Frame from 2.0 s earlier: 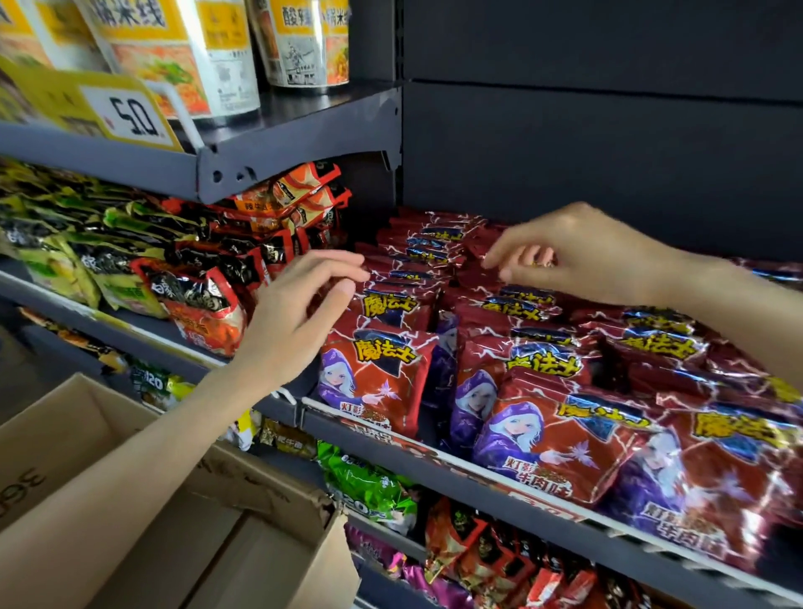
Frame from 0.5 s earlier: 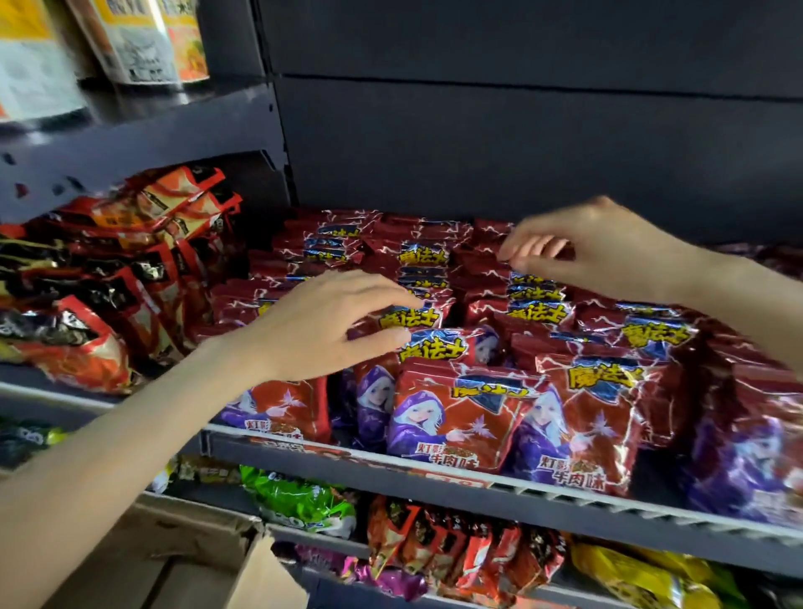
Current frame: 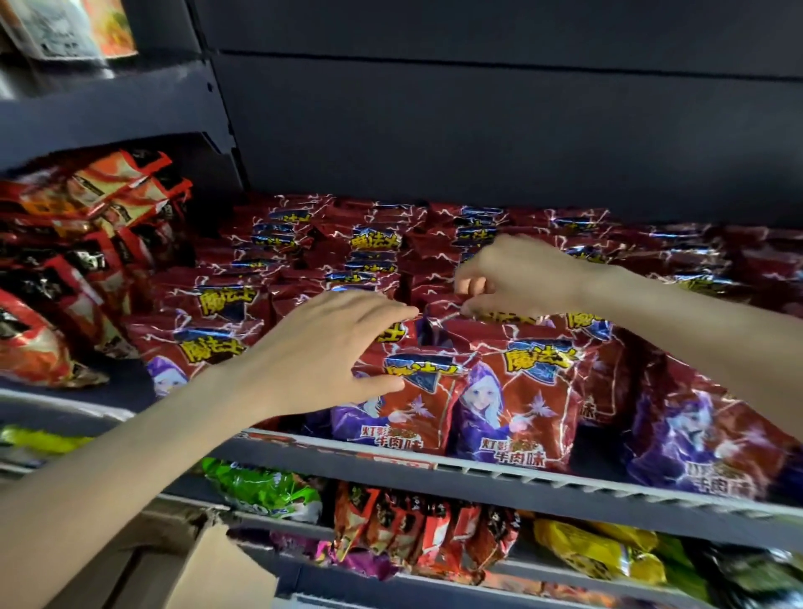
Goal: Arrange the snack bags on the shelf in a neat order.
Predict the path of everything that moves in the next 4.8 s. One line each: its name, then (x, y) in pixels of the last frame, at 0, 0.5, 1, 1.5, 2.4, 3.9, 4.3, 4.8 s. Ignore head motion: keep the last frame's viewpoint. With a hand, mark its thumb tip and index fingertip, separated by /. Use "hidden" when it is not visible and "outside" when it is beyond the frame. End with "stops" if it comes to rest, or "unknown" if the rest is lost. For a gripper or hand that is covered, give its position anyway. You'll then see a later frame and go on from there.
dark red snack bag: (401, 399) (397, 403) (389, 394) (389, 392) (384, 397) stops
dark red snack bag: (518, 396) (518, 396) (518, 396) (518, 396) (518, 396) (540, 421) (546, 418) (541, 412)
dark red snack bag: (600, 364) (600, 364) (600, 364) (600, 364) (600, 364) (640, 364) (591, 370) (593, 376)
left hand: (413, 380)/(420, 301) (400, 386)/(427, 328) (389, 376)/(421, 322) (386, 375)/(419, 323) (453, 364)/(471, 300) (533, 375)/(522, 363) (545, 386)/(544, 360) (538, 378)/(540, 352)
right hand: (458, 305)/(456, 293) (434, 323)/(430, 295) (419, 327)/(422, 303) (406, 328)/(424, 308) (513, 263)/(505, 245) (603, 303)/(598, 302) (565, 358)/(541, 293) (554, 393)/(543, 299)

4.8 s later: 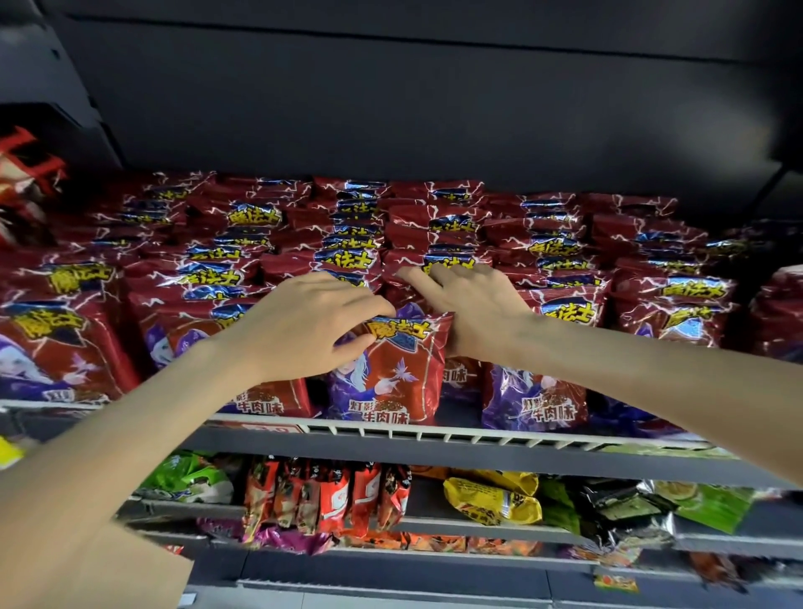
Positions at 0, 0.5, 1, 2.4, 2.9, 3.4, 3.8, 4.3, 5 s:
dark red snack bag: (389, 368) (387, 365) (387, 364) (352, 347) stops
dark red snack bag: (542, 364) (542, 364) (542, 364) (582, 359) (600, 364) (578, 346) (586, 324) (602, 332) (742, 341)
dark red snack bag: (665, 352) (665, 352) (665, 352) (681, 361) (692, 355) (683, 353) (670, 337) (694, 346) (694, 346)
left hand: (378, 335)/(392, 312) (375, 360)/(390, 305) (368, 367)/(390, 302) (567, 383)/(582, 268) (553, 421)/(617, 310) (538, 402)/(598, 340) (539, 377)/(595, 317) (555, 381)/(588, 325) (624, 340)/(623, 316)
right hand: (421, 353)/(400, 264) (438, 358)/(413, 240) (438, 345)/(418, 247) (652, 367)/(632, 289) (657, 351)/(654, 282) (653, 371)/(637, 272) (635, 352)/(627, 263) (674, 315)/(667, 275) outside

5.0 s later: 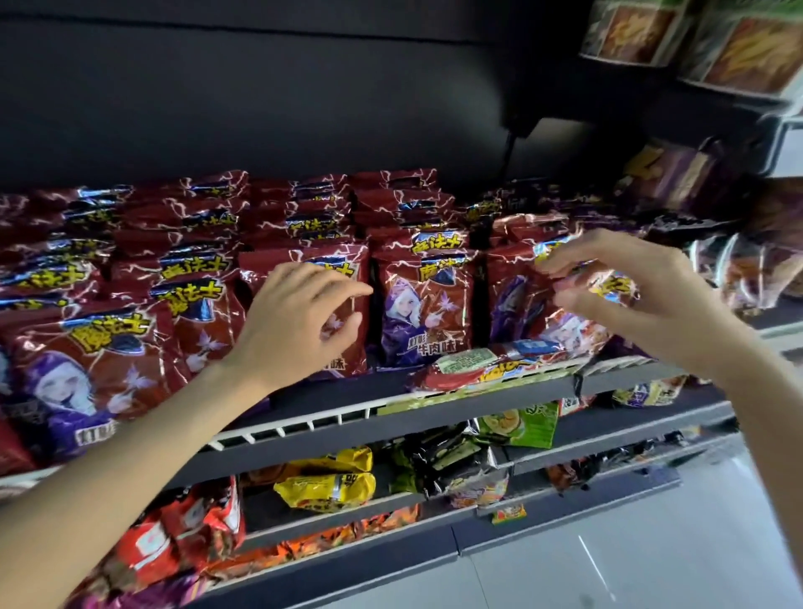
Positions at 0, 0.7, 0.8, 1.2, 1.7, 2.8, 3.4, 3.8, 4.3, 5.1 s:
dark red snack bag: (492, 367) (471, 338) (463, 328) (449, 319) (445, 321) (311, 335) stops
dark red snack bag: (587, 316) (587, 316) (587, 316) (587, 316) (587, 316) (587, 316) (587, 316) (582, 311) (519, 307) (432, 319)
left hand: (361, 309)/(368, 286) (468, 305)/(470, 281) (457, 292)/(457, 269) (439, 280)/(432, 249) (436, 337)/(410, 266) (310, 380)/(269, 288) (381, 347)/(381, 302) (564, 337)/(550, 290) (485, 305)/(470, 330) (426, 354)/(419, 283)
right hand: (558, 290)/(541, 268) (513, 347)/(541, 280) (497, 334)/(538, 266) (479, 337)/(483, 293) (484, 360)/(488, 311) (362, 375)/(335, 305) (460, 365)/(448, 343) (594, 338)/(622, 299) (538, 338)/(543, 292) (435, 337)/(449, 285)

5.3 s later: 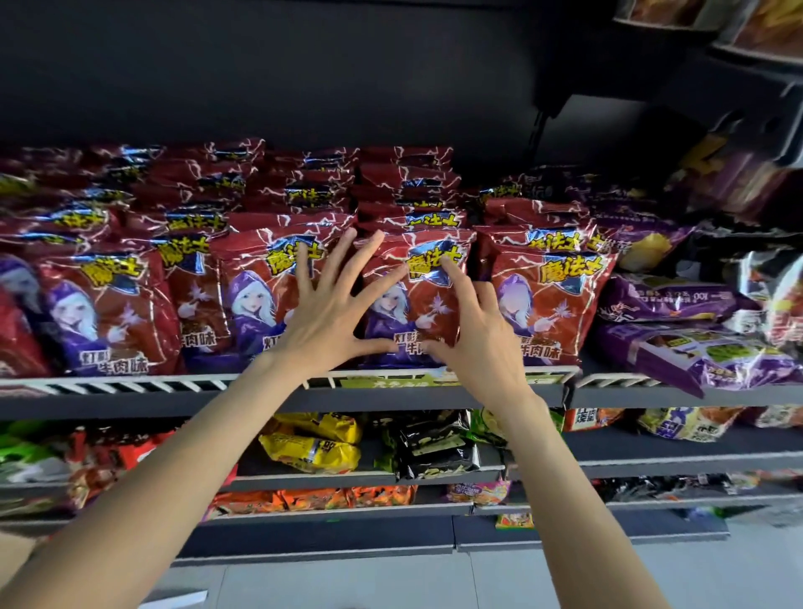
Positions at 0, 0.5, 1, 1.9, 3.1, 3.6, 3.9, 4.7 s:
dark red snack bag: outside outside outside outside outside outside outside (109, 300)
dark red snack bag: (110, 314) (110, 314) (110, 314) (122, 317) (190, 297) (198, 305) stops
dark red snack bag: (276, 295) (276, 295) (276, 295) (276, 295) (325, 288) (348, 304) stops
dark red snack bag: (414, 295) (412, 290) (411, 292) (429, 305) stops
left hand: (398, 344)/(400, 258) (393, 334)/(398, 255) (432, 340)/(449, 274) (134, 359)/(119, 247) (207, 352)/(225, 273) (63, 317)/(69, 301) outside (62, 351)/(21, 272)
right hand: (421, 333)/(445, 254) (429, 327)/(442, 249) (524, 333)/(516, 307) (233, 352)/(235, 293) (276, 336)/(289, 259) (175, 320)/(186, 292) (4, 347)/(7, 284) (95, 357)/(88, 256)

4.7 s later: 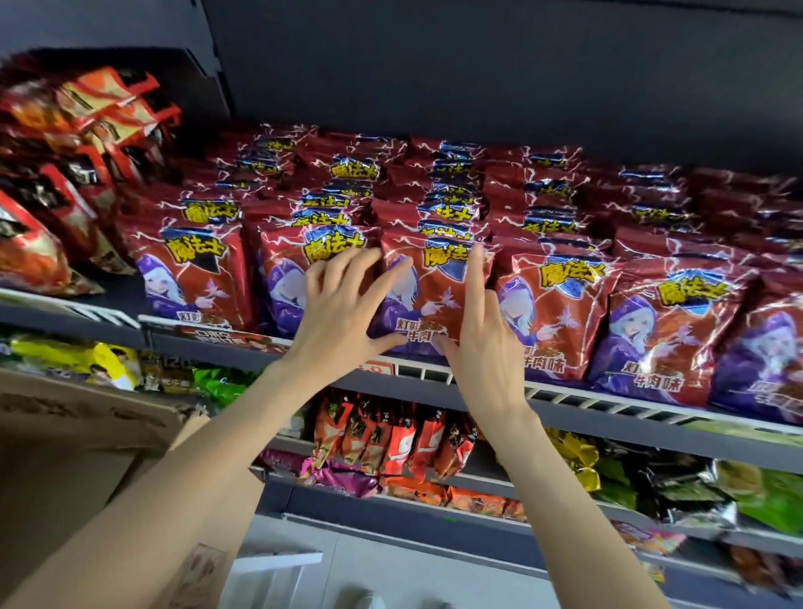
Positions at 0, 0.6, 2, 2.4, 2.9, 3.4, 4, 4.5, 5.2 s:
dark red snack bag: (191, 274) (191, 274) (200, 272) (208, 272) (183, 259) (184, 261) (205, 259) (188, 259) (178, 263)
dark red snack bag: (433, 291) (426, 282) (416, 286) (416, 286) (416, 286) (416, 286) (416, 286) (416, 286) (405, 294)
dark red snack bag: (311, 274) (311, 274) (308, 279) (317, 271) (333, 277) (314, 280) (299, 271) (278, 276) (305, 282)
left hand: (405, 335)/(396, 257) (394, 325)/(397, 244) (235, 286)/(178, 221) (210, 287)/(132, 220) (180, 270)/(98, 200) (224, 293)/(202, 232) (207, 298)/(204, 229) (231, 283)/(216, 231) (286, 311)/(278, 231)
right hand: (430, 345)/(479, 254) (421, 324)/(462, 237) (302, 320)/(278, 225) (265, 324)/(231, 266) (232, 317)/(211, 250) (315, 323)/(268, 244) (284, 322)/(258, 232) (313, 296)/(287, 233) (401, 336)/(373, 253)

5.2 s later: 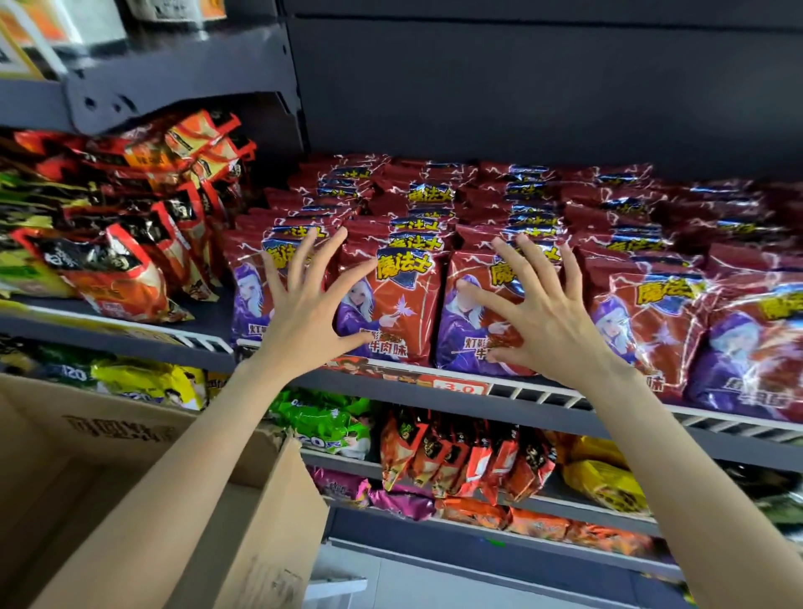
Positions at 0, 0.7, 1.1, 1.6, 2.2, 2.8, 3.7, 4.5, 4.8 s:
dark red snack bag: (646, 329) (625, 330) (623, 328) (599, 323) stops
dark red snack bag: (391, 304) (370, 303) (370, 303) (370, 303) hidden hidden hidden hidden hidden
left hand: (375, 333)/(372, 256) (508, 353)/(545, 267) (546, 323)/(564, 269) outside outside outside outside outside outside
right hand: (488, 355)/(466, 275) (608, 377)/(627, 296) (596, 374)/(611, 298) outside outside outside outside outside outside

